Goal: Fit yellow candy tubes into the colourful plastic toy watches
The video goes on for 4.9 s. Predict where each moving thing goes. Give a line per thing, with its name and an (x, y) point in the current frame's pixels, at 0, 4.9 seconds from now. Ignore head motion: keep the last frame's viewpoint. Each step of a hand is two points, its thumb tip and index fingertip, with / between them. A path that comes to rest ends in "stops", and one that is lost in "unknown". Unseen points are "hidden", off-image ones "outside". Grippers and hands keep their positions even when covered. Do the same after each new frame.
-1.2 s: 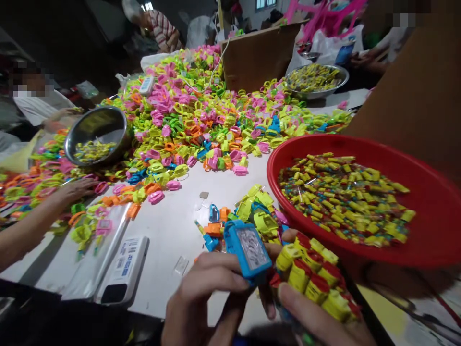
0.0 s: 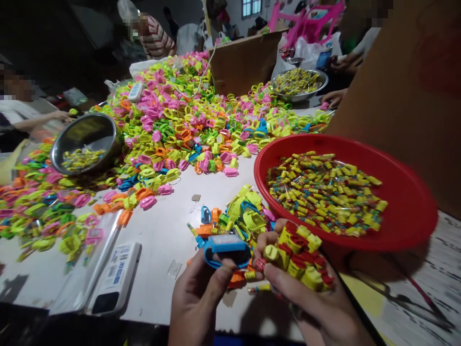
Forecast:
left hand: (227, 258)/(227, 247) (216, 215)/(215, 229)

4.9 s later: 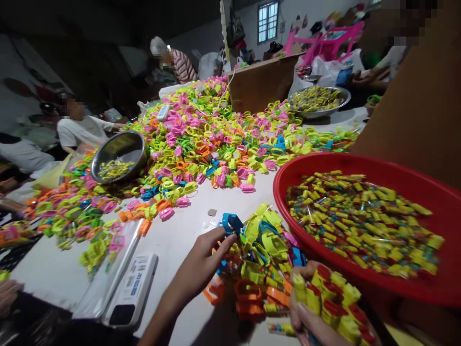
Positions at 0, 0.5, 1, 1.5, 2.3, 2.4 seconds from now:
pink toy watch: (183, 202) (204, 206) (231, 211) (284, 264) (292, 271) (291, 270)
left hand: (236, 235)/(234, 249) (202, 201)/(199, 197) (224, 222)/(225, 220) (259, 300)/(281, 288) (269, 319)/(294, 293) (267, 316)/(291, 293)

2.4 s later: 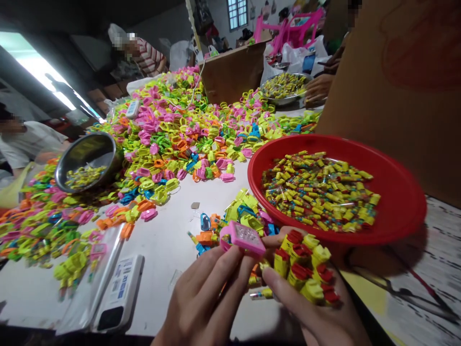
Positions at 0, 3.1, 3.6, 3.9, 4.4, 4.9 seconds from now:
bunch of yellow candy tubes: (304, 266) (308, 267) (309, 271) (309, 274) (278, 260) (292, 237)
pink toy watch: (243, 238) hidden (227, 220) stops
lime-yellow toy watch: hidden (239, 250) (230, 247) (233, 248) (226, 249) (214, 240)
left hand: (230, 282)/(252, 259) (250, 270)/(243, 235) (230, 266)/(237, 237) (232, 271)/(241, 240) (232, 266)/(241, 240) (225, 234)/(228, 217)
right hand: (263, 264)/(275, 236) (274, 267)/(276, 232) unknown

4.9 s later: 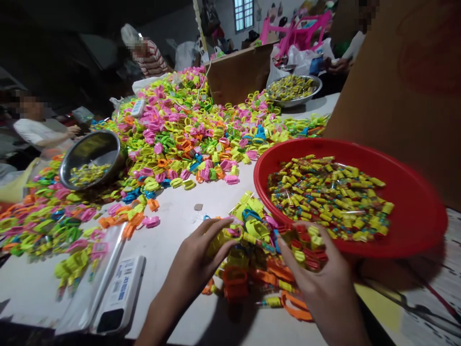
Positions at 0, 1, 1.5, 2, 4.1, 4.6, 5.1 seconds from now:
bunch of yellow candy tubes: (303, 245) (295, 272) (291, 283) (287, 296) hidden hidden (308, 306)
lime-yellow toy watch: (220, 245) (219, 256) (225, 256) (224, 262) hidden hidden (245, 289)
left hand: (231, 239)/(234, 221) (226, 237)/(225, 223) (217, 234)/(229, 226) (222, 243)/(218, 237) unknown
right hand: (274, 239)/(287, 227) (266, 265)/(268, 259) unknown

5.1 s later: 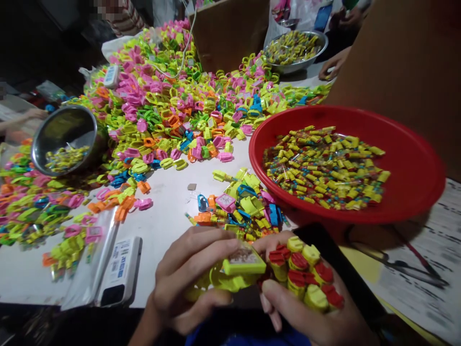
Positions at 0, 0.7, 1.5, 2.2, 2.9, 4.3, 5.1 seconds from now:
bunch of yellow candy tubes: (304, 274) (288, 232) (286, 256) (281, 271) (300, 276) (302, 268) (282, 274)
lime-yellow toy watch: (200, 285) (197, 236) (231, 267) (236, 288) (236, 274) (243, 266) (234, 264)
left hand: (227, 304)/(235, 242) (178, 206)/(204, 210) (183, 215)/(222, 239) (215, 267)/(221, 260) (227, 254)/(231, 249) (238, 263)/(240, 255) (236, 254)/(236, 255)
right hand: (257, 276)/(254, 253) (261, 222)/(262, 208) (250, 245)/(256, 244) (256, 258)/(256, 242) (253, 258)/(260, 253) (254, 265)/(268, 251) (242, 269)/(251, 262)

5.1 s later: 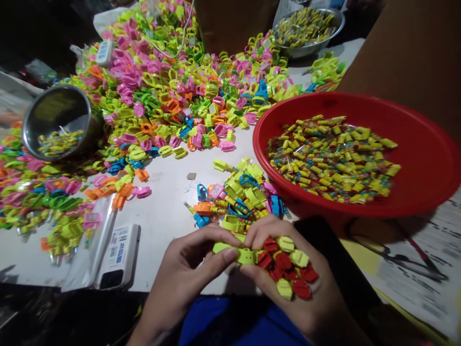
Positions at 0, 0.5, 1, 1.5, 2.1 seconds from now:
bunch of yellow candy tubes: (287, 266) (304, 263) (296, 263) (302, 249) (288, 247)
lime-yellow toy watch: (236, 255) (248, 228) (247, 227) (243, 221) (229, 211)
left hand: (238, 244)/(237, 245) (246, 240)/(249, 237) (242, 232)/(245, 246) (237, 231)/(239, 234) (225, 237)/(239, 225)
right hand: (243, 260)/(254, 253) (261, 241)/(269, 236) (254, 249)/(267, 236) (261, 234)/(265, 219) (250, 241)/(255, 224)

